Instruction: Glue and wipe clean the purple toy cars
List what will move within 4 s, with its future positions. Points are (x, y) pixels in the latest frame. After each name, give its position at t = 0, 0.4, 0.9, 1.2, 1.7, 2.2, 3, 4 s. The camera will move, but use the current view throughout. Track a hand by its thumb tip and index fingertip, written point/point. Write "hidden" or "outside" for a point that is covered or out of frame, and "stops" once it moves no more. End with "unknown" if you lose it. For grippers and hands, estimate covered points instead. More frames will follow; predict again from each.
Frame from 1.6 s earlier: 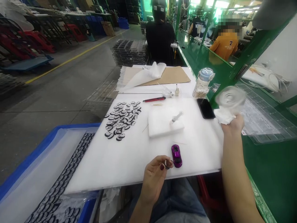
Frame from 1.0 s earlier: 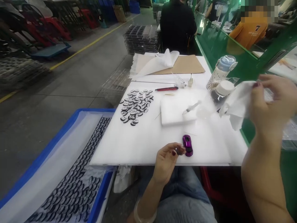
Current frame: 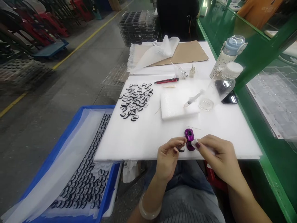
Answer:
white wiping tissue: (196, 144) (192, 164) (200, 157) (207, 145) (204, 144) stops
small black-edged toy windshield: (181, 147) (181, 152) (177, 148) (188, 145) (190, 143) (190, 142) (190, 142) hidden
left hand: (178, 148)/(181, 143) (182, 154)/(185, 146) (171, 148)/(179, 144) (190, 147)/(191, 142) (188, 143)/(191, 138) (188, 144)/(190, 140) (188, 143)/(189, 138) (188, 142)/(191, 131)
right hand: (196, 144)/(192, 145) (182, 150)/(185, 156) (201, 142)/(199, 152) (199, 141)/(199, 142) (197, 142)/(196, 143) (196, 141)/(195, 143) (196, 141)/(195, 143) (200, 140)/(199, 143)

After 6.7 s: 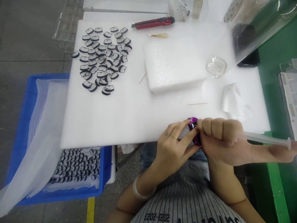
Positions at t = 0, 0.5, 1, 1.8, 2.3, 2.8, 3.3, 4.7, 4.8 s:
glue syringe: (248, 136) (246, 137) (234, 112) (219, 79) stops
tiny black wiper part: (203, 124) (203, 124) (203, 124) (204, 124) (203, 138) (199, 138) (190, 125) hidden hidden

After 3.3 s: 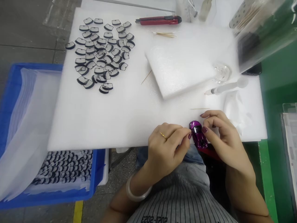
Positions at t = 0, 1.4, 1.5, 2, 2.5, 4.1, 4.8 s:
left hand: (186, 133)/(191, 134) (187, 136)/(193, 130) (186, 135)/(193, 130) (186, 133)/(193, 128) (184, 133)/(191, 131) (186, 115)/(187, 111) (184, 101)/(181, 57)
right hand: (202, 129)/(203, 133) (201, 125)/(201, 129) (203, 124)/(204, 127) (210, 125)/(209, 122) (191, 138)/(203, 123) (265, 38)/(253, 49) (291, 34)/(270, 45)

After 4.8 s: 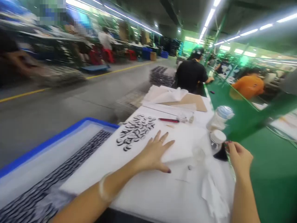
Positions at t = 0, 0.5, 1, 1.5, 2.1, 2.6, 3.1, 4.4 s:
glue syringe: (191, 165) (191, 165) (191, 165) (191, 165) (192, 170) (192, 171) (192, 171) (194, 169)
left hand: (170, 171)/(174, 140) (163, 157)/(175, 144) (163, 156)/(176, 145) (163, 156)/(177, 145) (167, 160)/(177, 145) (169, 161)/(177, 145) stops
right hand: (229, 143)/(226, 144) (225, 153)/(226, 154) (207, 162)/(208, 147) (204, 153)/(206, 144) (190, 175)/(186, 168) (188, 174)/(183, 170) (189, 172)/(183, 169) (189, 172)/(185, 168)

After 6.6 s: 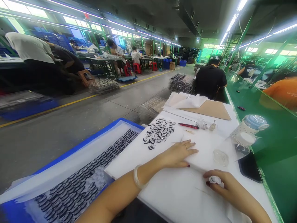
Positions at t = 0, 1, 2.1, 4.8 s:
left hand: (189, 167)/(198, 152) (189, 167)/(198, 152) (189, 166)/(198, 151) (190, 160)/(197, 156)

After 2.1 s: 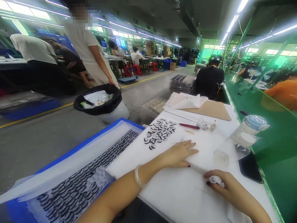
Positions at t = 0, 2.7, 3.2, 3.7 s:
left hand: (189, 166)/(198, 151) (190, 160)/(197, 156) (193, 163)/(200, 150) (195, 165)/(199, 151)

